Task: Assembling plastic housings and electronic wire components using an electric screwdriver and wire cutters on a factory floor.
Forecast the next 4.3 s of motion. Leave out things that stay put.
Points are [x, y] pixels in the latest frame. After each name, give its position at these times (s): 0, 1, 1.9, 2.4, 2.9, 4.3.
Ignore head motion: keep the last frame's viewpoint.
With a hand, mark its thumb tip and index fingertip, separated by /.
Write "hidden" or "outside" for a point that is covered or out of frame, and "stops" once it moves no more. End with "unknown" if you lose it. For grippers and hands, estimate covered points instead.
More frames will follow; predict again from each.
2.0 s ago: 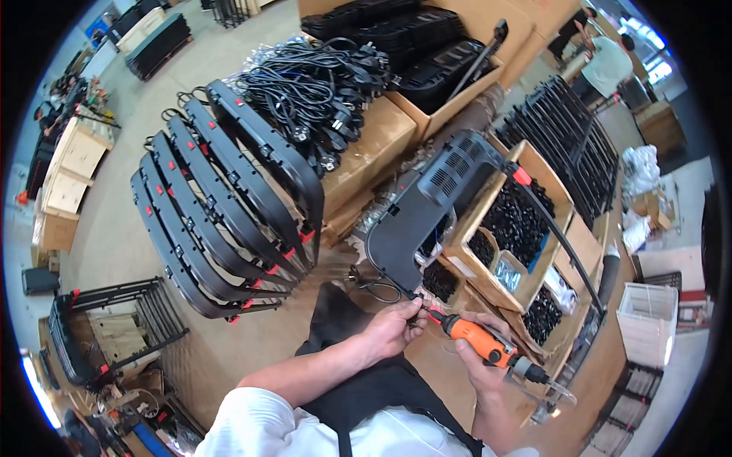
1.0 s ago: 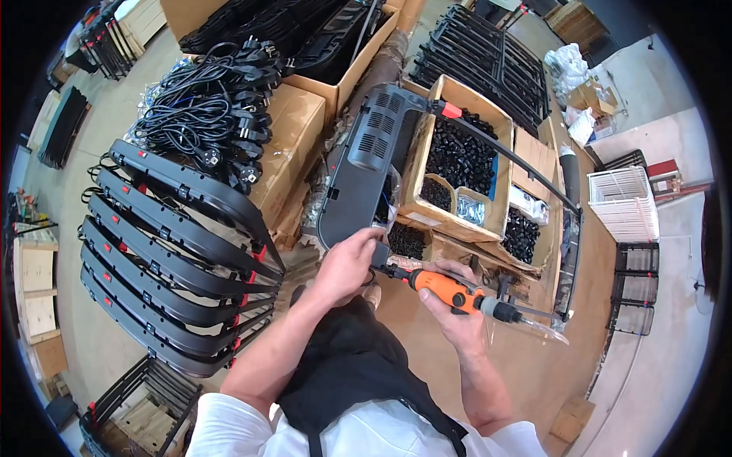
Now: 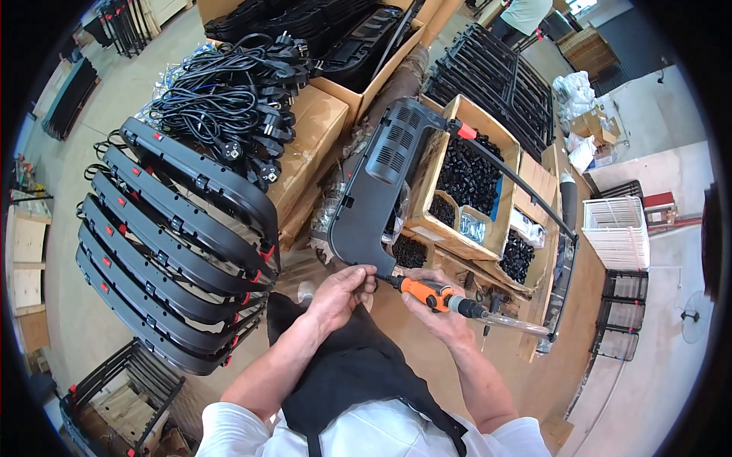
orange power screwdriver: [428, 295] [429, 299] [397, 281] [396, 282] [418, 253] [377, 220]
left hand: [361, 268]/[373, 270] [357, 270]/[367, 275] [348, 275]/[362, 281] [331, 255]/[343, 254] [342, 240]/[353, 245] [356, 251]/[363, 251]
right hand: [406, 298]/[413, 277] [400, 303]/[415, 273] [372, 287]/[379, 265] [369, 287]/[376, 264] [389, 263]/[401, 229] [354, 230]/[356, 210]

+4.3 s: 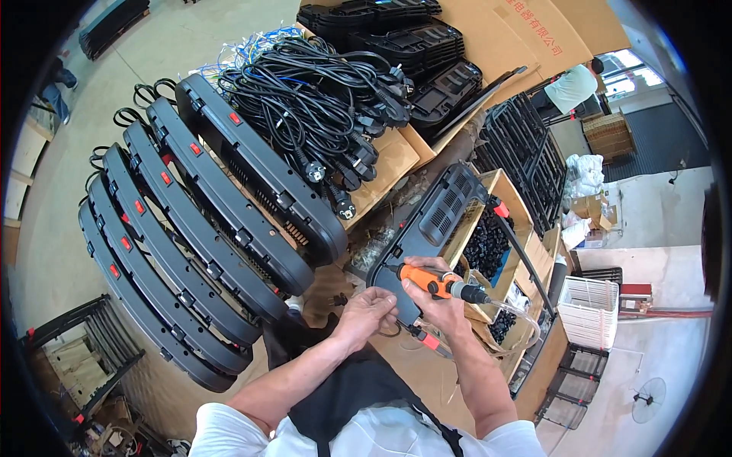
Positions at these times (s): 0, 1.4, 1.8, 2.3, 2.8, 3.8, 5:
orange power screwdriver: [430, 281] [546, 227] [532, 203] [521, 191] [520, 192] [519, 174] [524, 183]
left hand: [394, 298]/[397, 298] [484, 224]/[492, 229] [479, 227]/[484, 236] [473, 220]/[476, 224] [474, 207]/[479, 213] [474, 198]/[479, 202] [454, 181]/[462, 185]
right hand: [407, 284]/[414, 266] [533, 223]/[540, 209] [521, 199]/[526, 187] [510, 193]/[511, 185] [508, 194]/[510, 183] [506, 175]/[509, 162] [510, 183]/[512, 166]

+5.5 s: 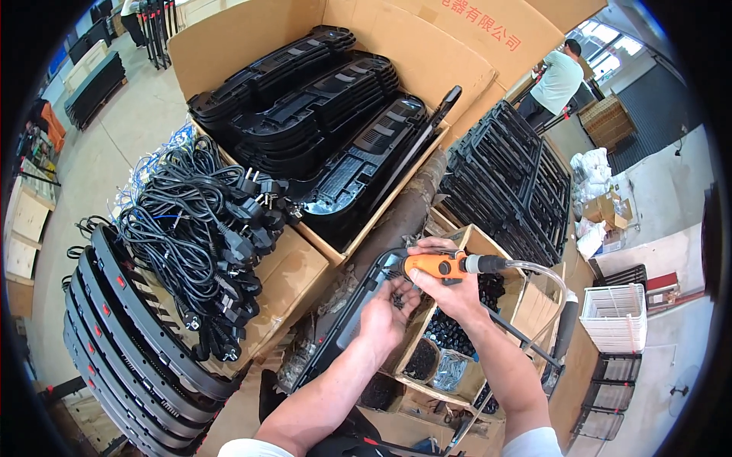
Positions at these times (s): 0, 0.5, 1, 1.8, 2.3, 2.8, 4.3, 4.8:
orange power screwdriver: [439, 265] [421, 259] [428, 259] outside [511, 439] [499, 400] [476, 345] [476, 345]
left hand: [387, 280]/[401, 281] [391, 337]/[406, 344] [382, 369]/[393, 371] [387, 392]/[385, 394] [394, 389]/[386, 386] [444, 306]/[448, 295] [399, 405]/[400, 403] [358, 411]/[369, 406]
right hand: [414, 273]/[423, 244] [398, 269]/[403, 252] [402, 266]/[415, 240] outside/[491, 444] [498, 434]/[508, 421] [487, 396]/[496, 384] [453, 366]/[454, 365] [392, 402]/[386, 399]

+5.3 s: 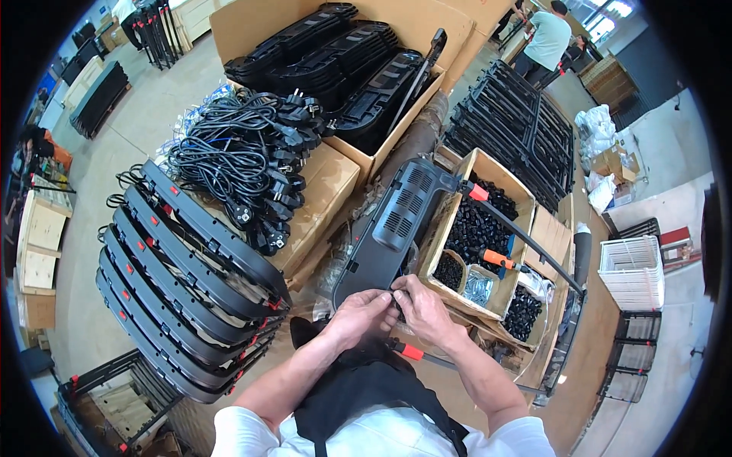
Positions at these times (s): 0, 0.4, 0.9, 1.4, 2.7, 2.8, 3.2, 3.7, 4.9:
small black plastic clip: [391, 297] [384, 293] [355, 268] [354, 266] hidden hidden hidden hidden hidden
small black plastic clip: hidden hidden hidden [381, 284] [408, 188] [401, 187] [399, 185] hidden hidden
left hand: [387, 296]/[395, 301] [372, 284]/[382, 292] [344, 298]/[355, 298] [375, 286]/[384, 284] [394, 235]/[410, 247] [393, 244]/[408, 256] [398, 256]/[410, 265] [429, 276]/[434, 284] [439, 261]/[442, 265]
right hand: [400, 295]/[397, 289] [383, 300]/[382, 284] [359, 276]/[358, 260] [392, 261]/[385, 253] [406, 195]/[408, 182] [402, 190]/[403, 179] [403, 192]/[404, 179] [443, 275]/[445, 263] [462, 269]/[460, 268]

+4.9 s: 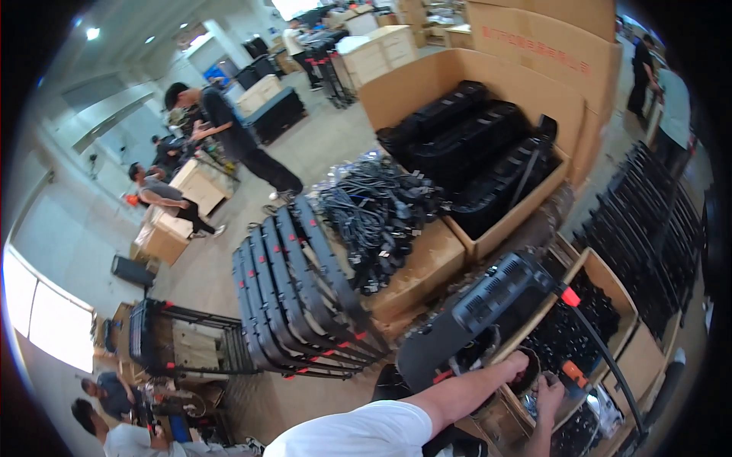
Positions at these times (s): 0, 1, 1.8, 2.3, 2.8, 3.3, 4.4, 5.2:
orange power screwdriver: [574, 372] [578, 354] [544, 329] [520, 302] [512, 259] [500, 245] [503, 275] [503, 267]
left hand: [524, 357]/[525, 361] [526, 364]/[527, 372] [499, 309]/[508, 314] [490, 293]/[500, 296] [497, 309]/[507, 315] [495, 317]/[505, 323] [478, 296]/[488, 299] [486, 315]/[496, 321]
right hand: [537, 370]/[537, 369] [562, 348]/[575, 346] [533, 338]/[555, 322] [514, 317]/[539, 302] [514, 274]/[534, 261] [506, 261]/[524, 247] [507, 295]/[527, 276] [506, 283]/[526, 267]

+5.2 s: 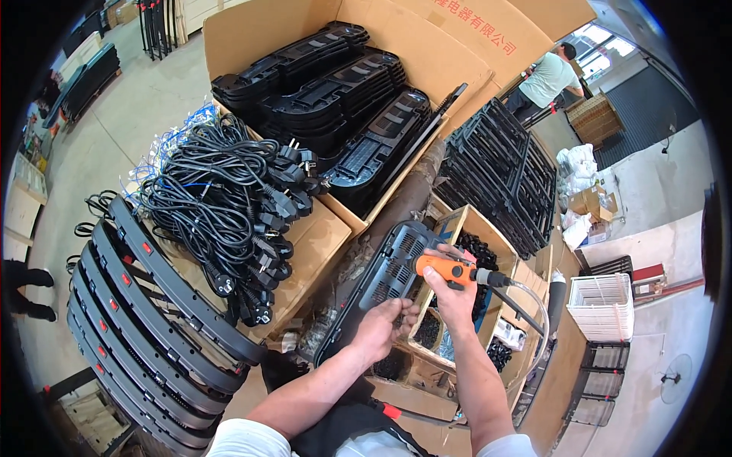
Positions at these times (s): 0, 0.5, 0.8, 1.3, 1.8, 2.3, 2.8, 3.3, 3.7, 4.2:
orange power screwdriver: [450, 270] [426, 249] [426, 251] [435, 356] [412, 352] [393, 343] [390, 339] [408, 374] [392, 366] [372, 361]
left hand: [396, 299]/[409, 302] [393, 328]/[403, 327] [376, 331]/[387, 333] [355, 332]/[369, 332] [356, 345]/[374, 347] [360, 356]/[371, 355] [346, 349]/[358, 353] [335, 345]/[348, 345] [338, 342]/[350, 337] [360, 356]/[373, 353]
right hand: [428, 271]/[442, 249] [405, 257]/[413, 242] [407, 261]/[417, 236] [414, 362]/[427, 333] [390, 356]/[404, 327] [370, 347]/[380, 322] [367, 347]/[379, 319] [383, 380]/[396, 350] [369, 371]/[382, 344] [350, 366]/[356, 346]

